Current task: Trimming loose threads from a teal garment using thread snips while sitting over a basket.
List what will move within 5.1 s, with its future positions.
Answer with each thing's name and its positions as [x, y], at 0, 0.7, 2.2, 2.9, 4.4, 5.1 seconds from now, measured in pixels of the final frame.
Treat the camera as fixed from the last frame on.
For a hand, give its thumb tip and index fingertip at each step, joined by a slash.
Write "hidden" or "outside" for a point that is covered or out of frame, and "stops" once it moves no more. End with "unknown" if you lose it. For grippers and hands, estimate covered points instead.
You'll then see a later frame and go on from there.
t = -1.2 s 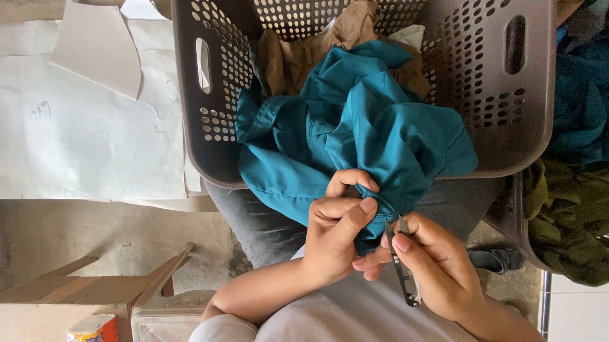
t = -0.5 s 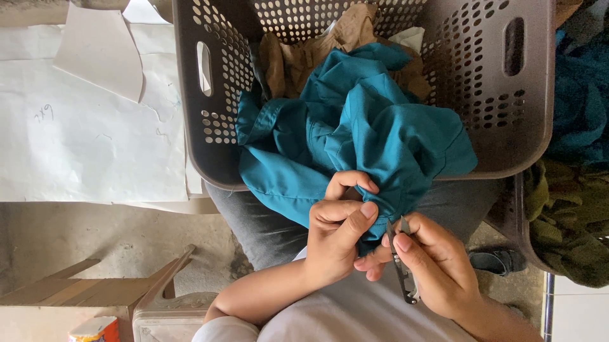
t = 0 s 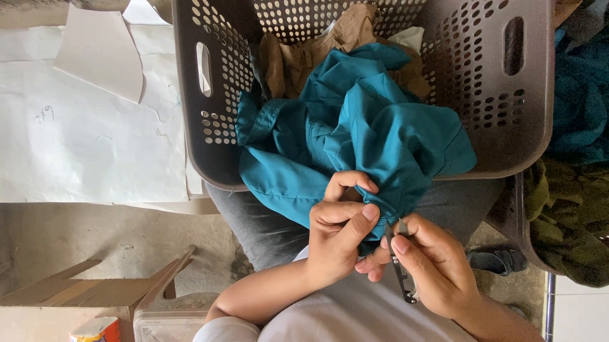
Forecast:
metal thread snips: [402, 263] [401, 263] [401, 258] hidden [470, 270] [461, 253]
left hand: [373, 207]/[375, 234] [375, 207]/[383, 231] [376, 212]/[375, 238] [380, 220]/[382, 238] [387, 223]/[382, 235] [399, 233]/[383, 221]
right hand: [398, 241]/[389, 252] [397, 239]/[390, 253] [402, 246]/[396, 250] [396, 256]/[394, 242] [479, 246]/[457, 251] [409, 228]/[408, 223]

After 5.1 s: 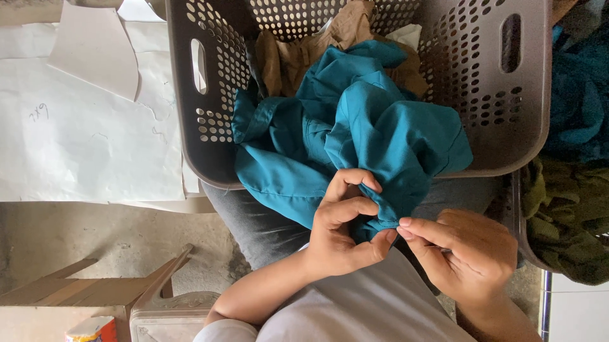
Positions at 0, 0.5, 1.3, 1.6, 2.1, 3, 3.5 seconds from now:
teal garment: [352, 143] [344, 154] [308, 161] [307, 158] [289, 161] [287, 167] [299, 165]
metal thread snips: [457, 252] [451, 242] [423, 240] [372, 226] [353, 222] [355, 220] [398, 220]
left hand: [395, 232]/[379, 220] [392, 242]/[380, 225] [338, 225]/[347, 194] [332, 196]/[336, 204] [319, 200]/[323, 214] [320, 203]/[324, 217] [316, 218]/[328, 218]
right hand: [405, 227]/[404, 222] [414, 228]/[414, 231] [407, 231]/[419, 210] [361, 222]/[371, 203] [354, 227]/[357, 209] [360, 226]/[359, 214] [367, 210]/[376, 196]

